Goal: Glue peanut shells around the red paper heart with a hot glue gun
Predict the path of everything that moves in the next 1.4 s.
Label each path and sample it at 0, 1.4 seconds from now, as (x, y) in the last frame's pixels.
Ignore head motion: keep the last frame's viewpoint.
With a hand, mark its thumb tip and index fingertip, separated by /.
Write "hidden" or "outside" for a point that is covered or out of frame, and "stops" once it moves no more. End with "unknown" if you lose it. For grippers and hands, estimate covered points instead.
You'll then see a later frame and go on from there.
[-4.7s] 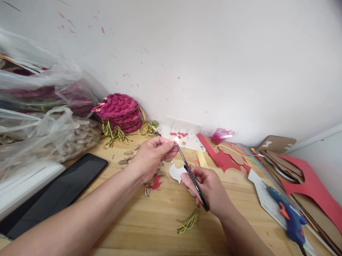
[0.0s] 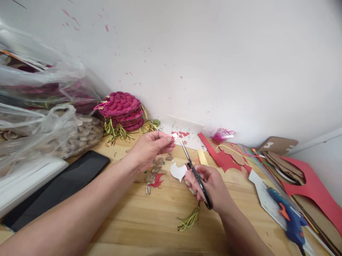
black-handled scissors: (195, 174) (204, 165)
small red and white paper cutout: (175, 137) (187, 168)
left hand: (178, 139)/(171, 141) (189, 167)/(186, 168)
right hand: (183, 172)/(191, 179) (185, 169)/(192, 170)

